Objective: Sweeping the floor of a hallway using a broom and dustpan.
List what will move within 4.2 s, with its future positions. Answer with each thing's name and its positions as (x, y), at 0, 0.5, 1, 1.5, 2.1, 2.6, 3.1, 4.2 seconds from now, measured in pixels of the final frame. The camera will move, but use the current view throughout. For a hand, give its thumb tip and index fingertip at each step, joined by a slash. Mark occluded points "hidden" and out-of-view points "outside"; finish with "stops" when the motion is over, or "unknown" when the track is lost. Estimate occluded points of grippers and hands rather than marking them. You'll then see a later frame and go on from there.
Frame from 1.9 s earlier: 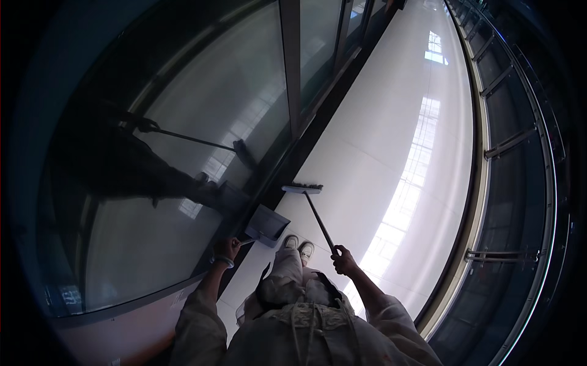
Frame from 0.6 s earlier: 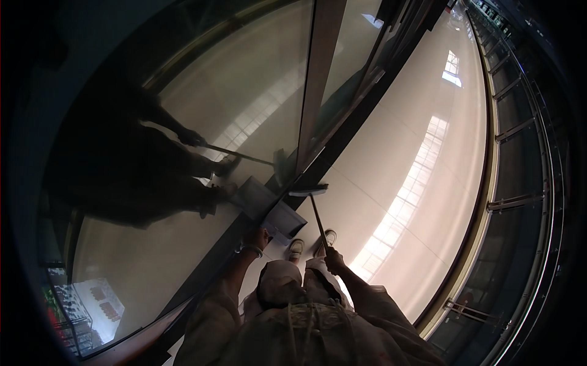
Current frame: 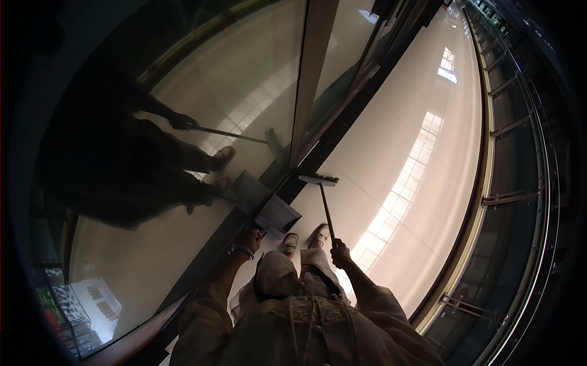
grey broom with metal pole: (325, 201) (330, 205) (307, 226) (350, 189) (342, 148) stops
grey long-handled dustpan: (277, 217) (276, 218) (280, 217) (300, 197) (306, 192) stops
grey plastic broom handle grip: (335, 245) (349, 250) (340, 258) (381, 202) (387, 220) (389, 211) (390, 168) (341, 154)
left hand: (260, 240)/(259, 238) (261, 236)/(259, 234) (266, 223)/(264, 223) (293, 206)/(289, 206) (308, 198)/(305, 198) (294, 197)/(290, 187) (338, 196)/(335, 181) (355, 236)/(349, 225)
right hand: (333, 250)/(334, 242) (346, 253)/(347, 247) (338, 259)/(338, 255) (375, 208)/(376, 200) (385, 219)/(383, 222) (384, 216)/(384, 218) (387, 174)/(387, 175) (341, 158)/(341, 156)

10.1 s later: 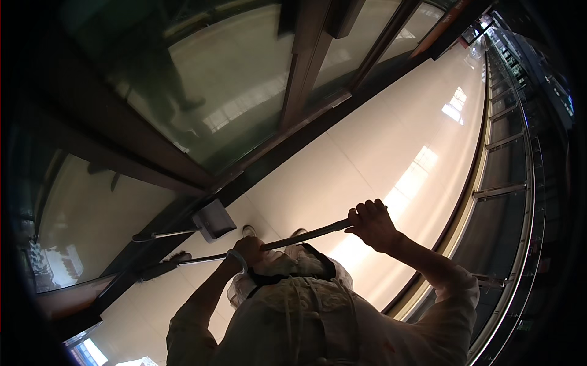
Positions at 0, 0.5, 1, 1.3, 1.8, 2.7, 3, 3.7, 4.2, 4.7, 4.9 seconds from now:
grey broom with metal pole: (220, 257) (231, 268) (306, 216) (307, 218) (299, 214) (319, 149) (321, 146) (304, 153) (294, 161) (347, 158) (362, 144)
grey long-handled dustpan: (213, 221) (213, 221) (213, 221) (213, 218) (214, 220) (274, 167) (274, 167) (270, 167) (272, 171) (289, 158) (302, 149)
grey plastic broom handle grip: (352, 221) (370, 228) (369, 236) (335, 254) (316, 250) (331, 182) (350, 186) (327, 191) (303, 193) (329, 191) (351, 181)
left hand: (269, 251)/(261, 253) (291, 262)/(284, 254) (175, 249)/(156, 226) (165, 252)/(153, 231) (186, 232)/(183, 230) (262, 170)/(258, 165) (261, 168)/(258, 165) (266, 172)/(263, 168) (263, 168)/(260, 168) (277, 152)/(274, 149) (296, 142)/(291, 141)
right hand: (350, 232)/(359, 224) (367, 240)/(374, 231) (368, 240)/(372, 234) (331, 258)/(334, 259) (311, 251)/(315, 245) (332, 187)/(329, 181) (348, 187)/(346, 181) (326, 194)/(326, 190) (299, 192)/(300, 190) (323, 187)/(330, 187) (346, 177)/(351, 176)

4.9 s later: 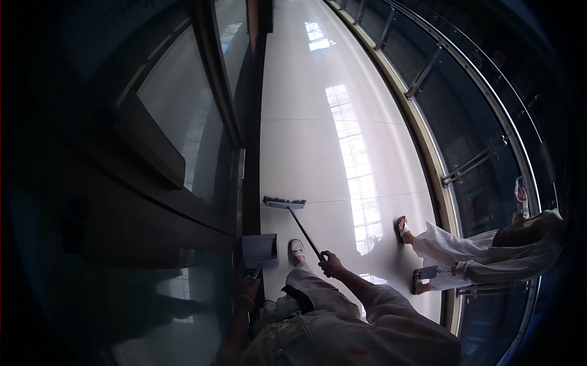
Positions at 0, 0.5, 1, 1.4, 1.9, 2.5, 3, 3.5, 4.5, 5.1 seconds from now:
grey broom with metal pole: (298, 222) (279, 180) (274, 167) (265, 204) (285, 182) (291, 137) (293, 123) (273, 101) (263, 130) (274, 77)
grey long-handled dustpan: (260, 251) (255, 216) (254, 211) (253, 222) (256, 206) (256, 170) (254, 147) (249, 138) (244, 135) (248, 109)
grey plastic broom handle grip: (324, 260) (303, 206) (308, 191) (292, 214) (309, 205) (317, 155) (322, 141) (292, 117) (292, 130) (298, 88)
left hand: (257, 281)/(252, 283) (256, 250)/(253, 251) (247, 244)/(243, 245) (238, 248)/(236, 249) (245, 227)/(243, 228) (244, 186)/(241, 188) (247, 159)/(244, 161) (243, 150)/(241, 151) (244, 144)/(243, 145) (247, 118)/(245, 120)
right hand: (318, 264)/(319, 254) (305, 213)/(304, 209) (307, 196)/(305, 192) (292, 218)/(289, 215) (304, 208)/(306, 206) (315, 158)/(314, 156) (319, 141)/(319, 140) (290, 120)/(290, 119) (290, 129)/(289, 131) (296, 89)/(296, 88)

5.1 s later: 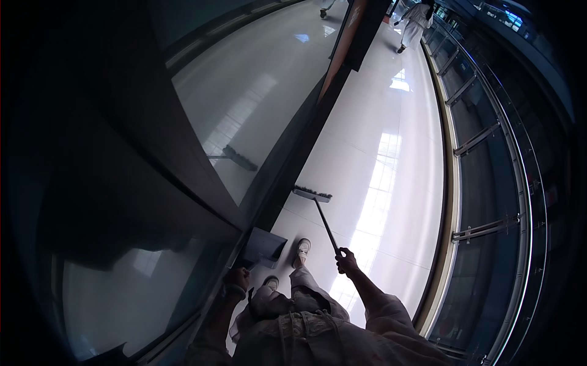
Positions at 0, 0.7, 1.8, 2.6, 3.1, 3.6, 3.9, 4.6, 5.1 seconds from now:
grey broom with metal pole: (322, 214) (306, 215) (326, 199) (348, 177) (372, 149) (370, 134) (371, 114) (365, 108) (378, 77)
grey long-handled dustpan: (262, 248) (281, 218) (281, 220) (306, 200) (334, 152) (337, 134) (340, 122) (348, 109) (353, 86)
grey plastic broom handle grip: (339, 255) (343, 236) (348, 231) (365, 205) (379, 177) (383, 157) (386, 136) (393, 127) (390, 93)
left hand: (249, 275)/(246, 275) (265, 245)/(264, 244) (275, 243)/(272, 243) (283, 207)/(280, 208) (315, 158)/(310, 159) (322, 137)/(320, 140) (332, 129)/(330, 129) (338, 113)/(336, 113) (346, 92)/(344, 93)
right hand: (336, 258)/(338, 250) (342, 238)/(339, 234) (346, 234)/(346, 229) (361, 205)/(361, 205) (375, 176)/(376, 177) (379, 155)/(380, 157) (384, 136)/(383, 135) (392, 125)/(389, 126) (389, 93)/(388, 94)

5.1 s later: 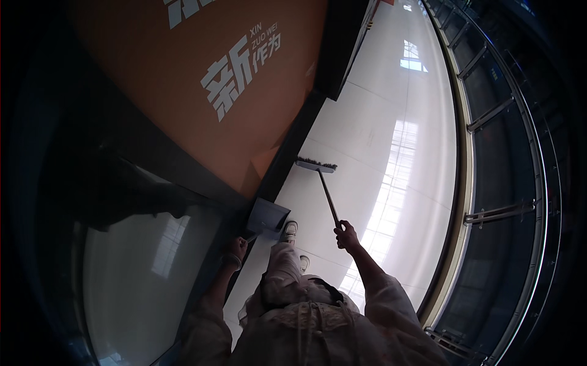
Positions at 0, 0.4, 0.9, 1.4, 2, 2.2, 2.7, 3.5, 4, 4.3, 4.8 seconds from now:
grey broom with metal pole: (325, 187) (297, 205) (317, 156) (327, 157) (373, 107) (366, 93) (351, 80) (344, 77) (348, 71) (340, 85) (349, 79)
grey long-handled dustpan: (268, 219) (269, 199) (275, 181) (292, 167) (330, 107) (332, 96) (329, 84) stops
grey plastic broom handle grip: (339, 227) (326, 231) (332, 192) (362, 181) (385, 134) (382, 118) (361, 98) (353, 92) (362, 87) (363, 101) (366, 100)
left hand: (246, 243)/(244, 243) (256, 217)/(254, 217) (259, 206)/(256, 206) (268, 182)/(264, 186) (311, 120)/(306, 122) (317, 107)/(313, 110) (319, 91)/(317, 92) stops
right hand: (335, 232)/(338, 224) (325, 232)/(324, 229) (327, 198)/(328, 193) (360, 181)/(360, 182) (384, 135)/(384, 133) (380, 119)/(380, 117) (358, 99)/(358, 97) (353, 93)/(353, 94) (359, 87)/(358, 86) (364, 101)/(362, 101) (366, 102)/(365, 101)

